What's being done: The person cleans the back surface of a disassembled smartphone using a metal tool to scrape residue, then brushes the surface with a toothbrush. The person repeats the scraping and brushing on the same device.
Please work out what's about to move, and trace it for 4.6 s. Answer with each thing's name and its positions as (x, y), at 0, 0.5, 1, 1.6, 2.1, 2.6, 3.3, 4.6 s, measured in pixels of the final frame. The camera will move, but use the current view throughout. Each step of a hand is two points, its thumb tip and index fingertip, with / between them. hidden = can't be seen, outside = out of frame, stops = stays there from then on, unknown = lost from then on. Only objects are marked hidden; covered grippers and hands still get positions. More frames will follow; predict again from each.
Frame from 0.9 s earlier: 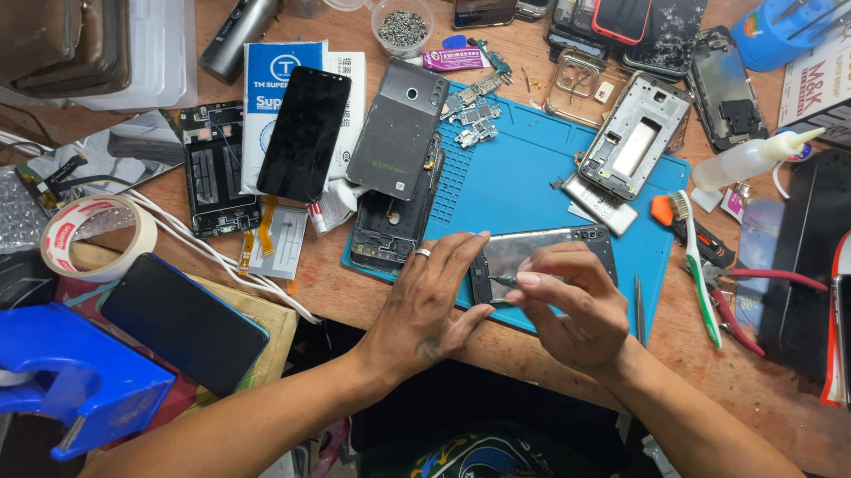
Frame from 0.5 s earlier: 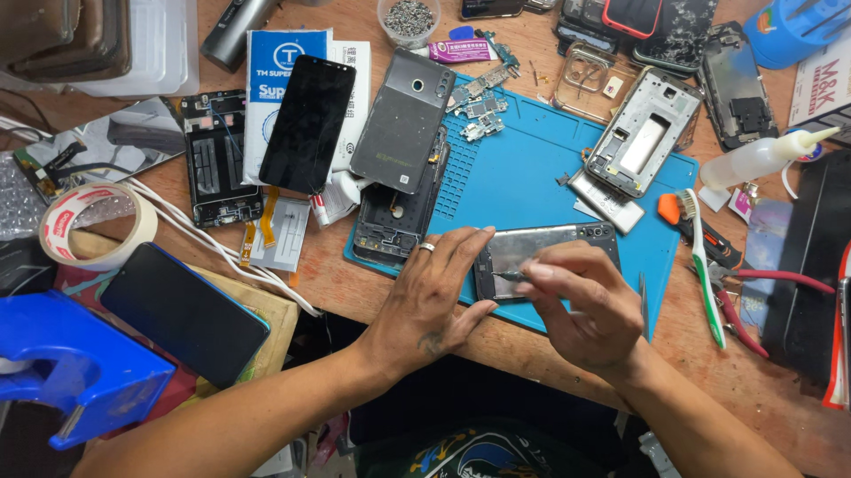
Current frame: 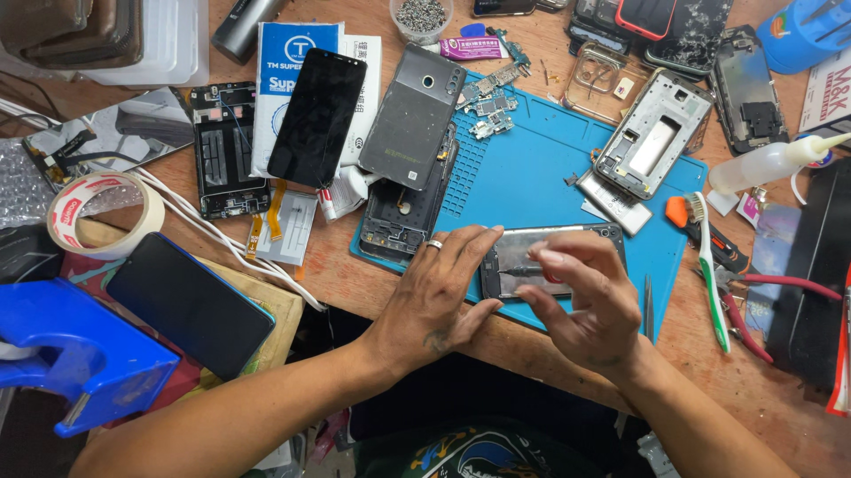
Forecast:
precision screwdriver with red cap: (535, 272) (535, 265) (547, 267) (669, 225) (674, 221) (592, 232) (534, 243) (521, 242)
left hand: (499, 308)/(495, 226) (499, 307)/(497, 228) (501, 288)/(496, 256) (525, 205)/(528, 199) (543, 115)/(553, 105) (517, 317)/(514, 208) (501, 302)/(489, 212) (504, 305)/(489, 218)
right hand: (530, 286)/(551, 250) (532, 283)/(547, 244) (556, 275)/(582, 242) (667, 235)/(740, 211) (666, 229)/(740, 199) (593, 238)/(642, 210) (538, 252)/(560, 220) (498, 253)/(510, 222)

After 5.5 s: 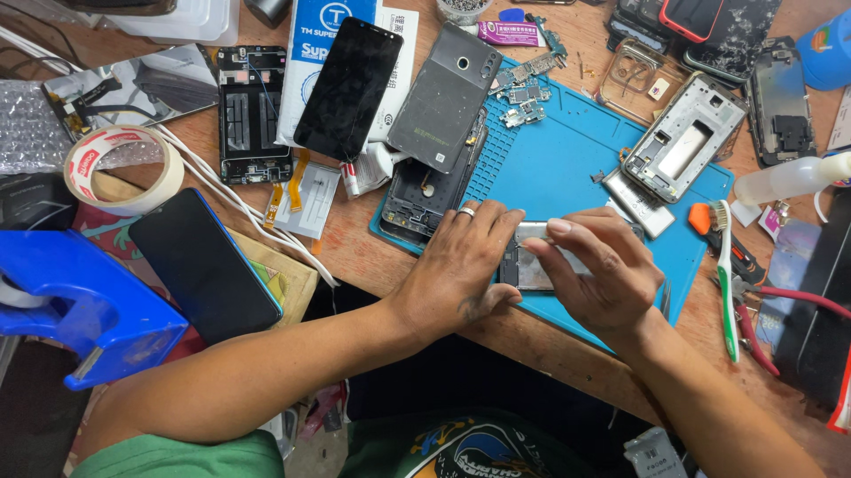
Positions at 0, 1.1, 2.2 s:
left hand: (526, 302)/(518, 214) (517, 300)/(521, 213) (525, 280)/(527, 219)
right hand: (529, 245)/(553, 219) (548, 248)/(551, 222) (551, 253)/(569, 227)

